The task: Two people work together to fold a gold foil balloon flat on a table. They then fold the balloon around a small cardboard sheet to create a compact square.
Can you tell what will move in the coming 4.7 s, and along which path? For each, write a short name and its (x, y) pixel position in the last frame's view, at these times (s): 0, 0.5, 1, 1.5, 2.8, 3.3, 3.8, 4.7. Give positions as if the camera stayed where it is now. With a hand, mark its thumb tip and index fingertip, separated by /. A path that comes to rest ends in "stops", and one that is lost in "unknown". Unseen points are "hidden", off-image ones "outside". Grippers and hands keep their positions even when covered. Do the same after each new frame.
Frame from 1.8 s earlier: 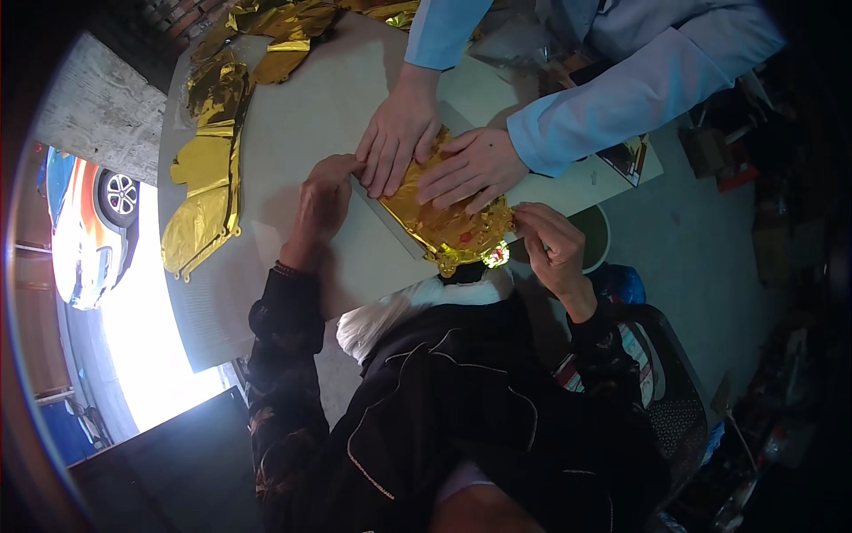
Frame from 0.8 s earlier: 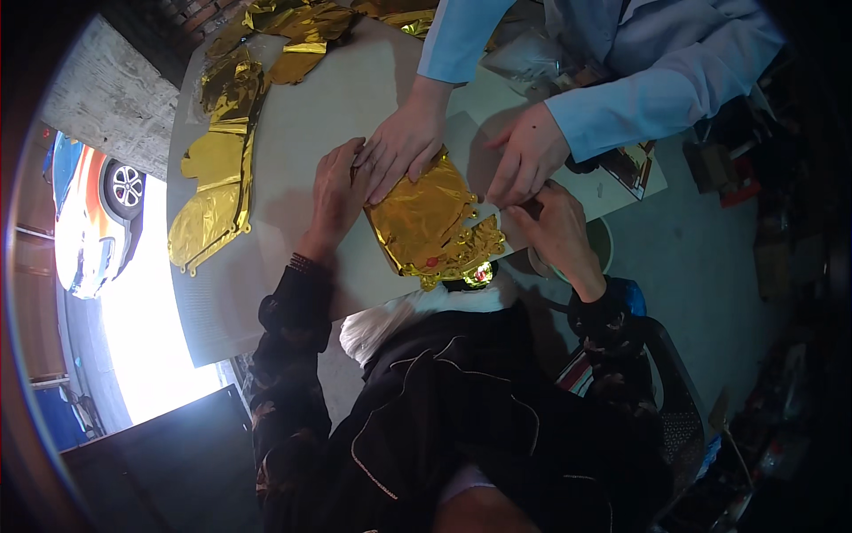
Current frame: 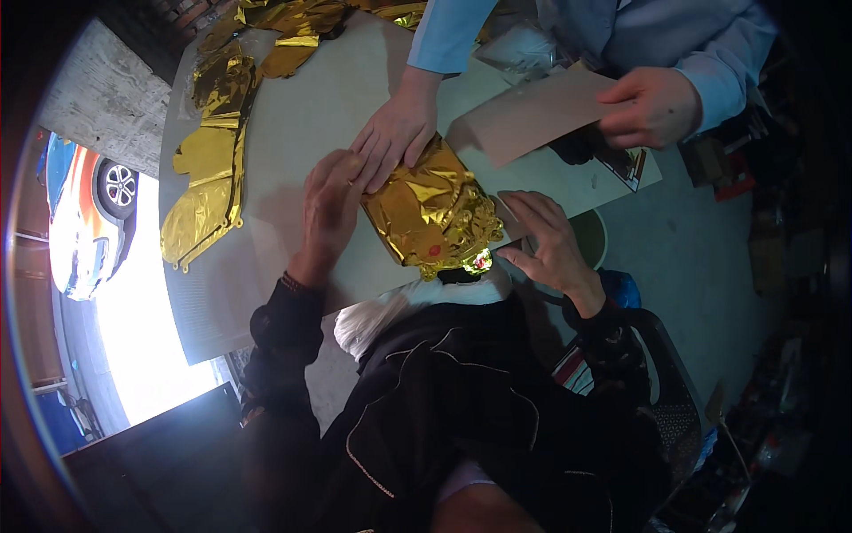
gold foil balloon with red spots: (429, 209) (416, 206) (453, 238) (456, 235) (469, 216) (454, 210) (421, 176) (439, 153)
left hand: (359, 180)/(356, 154) (419, 283)/(422, 227) (447, 269)/(437, 233) (445, 273)/(438, 240) (422, 249)/(429, 234) (412, 235)/(408, 223) (395, 220)/(379, 202) (446, 221)/(434, 150)
right hand: (507, 250)/(507, 196) (487, 250)/(477, 234) (484, 243)/(471, 234) (483, 243)/(477, 234) (505, 205)/(485, 163) (482, 170)/(466, 197) (453, 160)/(426, 181) (463, 145)/(451, 147)

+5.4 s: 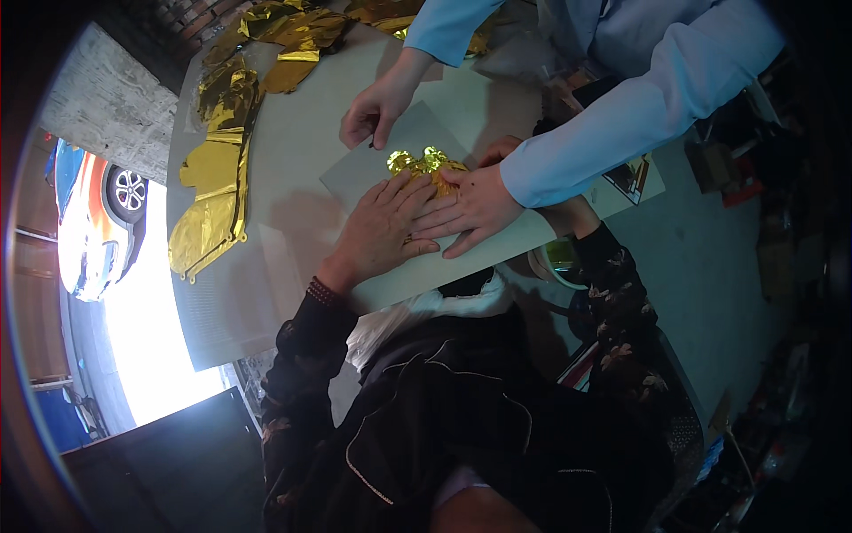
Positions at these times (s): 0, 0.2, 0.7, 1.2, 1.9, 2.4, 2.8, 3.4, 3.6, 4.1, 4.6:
gold foil balloon with red spots: (429, 173) (423, 172) (400, 171) (421, 186) (420, 160) (423, 83) stops
small gray cardboard sheet: (379, 163) (379, 163) (379, 163) (379, 163) (379, 163) (379, 163) (379, 163) (379, 163) (329, 80) (345, 134) (407, 191)
left hand: (435, 249)/(432, 183) (435, 244)/(431, 183) (433, 240)/(429, 186) (409, 209)/(411, 174) (404, 168)/(403, 156) (318, 151)/(378, 146) (382, 147)/(429, 144) (366, 111)/(351, 89) (369, 111)/(358, 85) (364, 201)/(370, 162) (413, 255)/(433, 216)
right hand: (501, 176)/(489, 156) (488, 181)/(487, 164) (479, 159)/(467, 126) (477, 164)/(460, 137) (467, 129)/(433, 155) (481, 167)/(458, 149) (472, 189)/(464, 155) (473, 202)/(460, 178) (474, 204)/(462, 177) (489, 222)/(475, 198) (493, 221)/(479, 189)

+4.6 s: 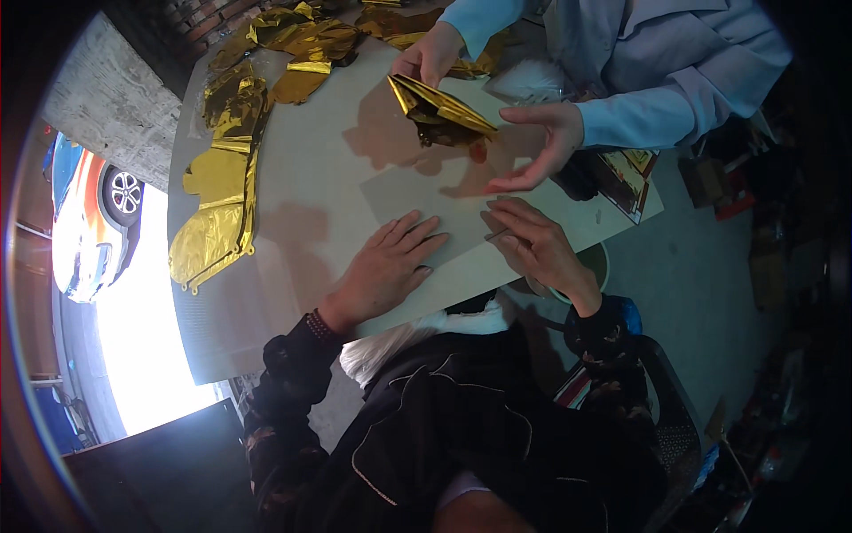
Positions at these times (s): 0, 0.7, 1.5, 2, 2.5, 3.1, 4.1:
left hand: (422, 273)/(443, 235) (423, 270)/(431, 243) (399, 236)/(405, 220) (387, 206)/(397, 195) (379, 205)/(387, 196) stops
right hand: (502, 241)/(489, 210) (475, 252)/(474, 200) (473, 253)/(474, 199) (474, 253)/(475, 200) (473, 254)/(473, 200) (474, 252)/(474, 198) (475, 257)/(471, 212)

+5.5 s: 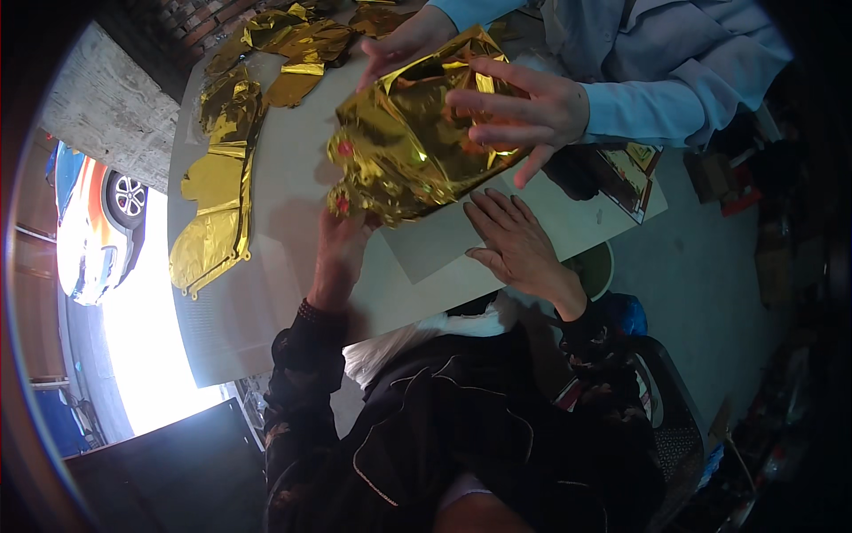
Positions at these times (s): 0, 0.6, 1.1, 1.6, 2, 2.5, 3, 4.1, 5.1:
gold foil balloon with red spots: (423, 133) (423, 133) (423, 133) (423, 133) (423, 133) (423, 133) (423, 133) (398, 160) (395, 164)
left hand: (358, 192)/(370, 180) (329, 194)/(328, 183) (434, 221)/(422, 172) (427, 214)/(418, 172) (428, 214)/(419, 173) (428, 215)/(420, 173) (428, 214)/(419, 173) (415, 201)/(412, 167) (433, 232)/(433, 181)

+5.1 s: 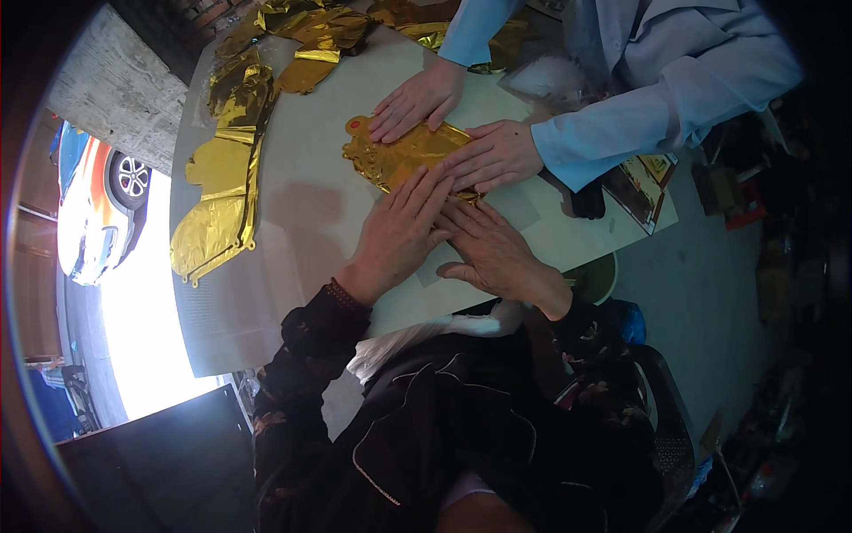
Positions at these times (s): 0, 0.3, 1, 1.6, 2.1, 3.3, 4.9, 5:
left hand: (443, 229)/(447, 177) (432, 245)/(430, 194) (442, 225)/(437, 177) (440, 225)/(437, 176) (439, 226)/(437, 176) (437, 225)/(435, 177) (427, 232)/(424, 184) (426, 232)/(423, 185)
right hand: (439, 274)/(434, 212) (438, 270)/(436, 208) (443, 269)/(442, 210) (493, 258)/(489, 219) stops

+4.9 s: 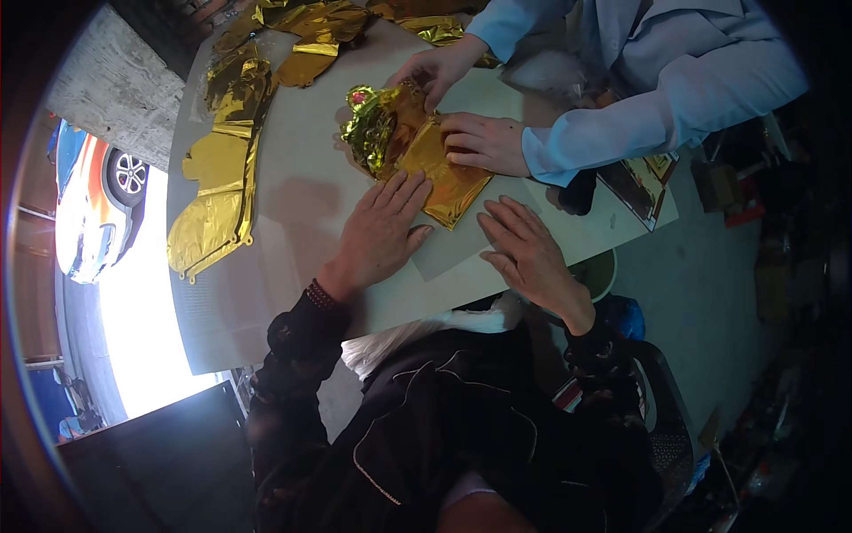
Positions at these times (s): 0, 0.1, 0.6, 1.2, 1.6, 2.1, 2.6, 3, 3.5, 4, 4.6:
left hand: (428, 228)/(425, 180) (427, 228)/(425, 181) (417, 231)/(418, 183) (415, 234)/(409, 190) (407, 232)/(405, 193) (362, 204)/(370, 190) (369, 188)/(377, 177) (399, 153)/(392, 142) (384, 149)/(376, 133) (372, 160)/(375, 146) (376, 162)/(381, 151)

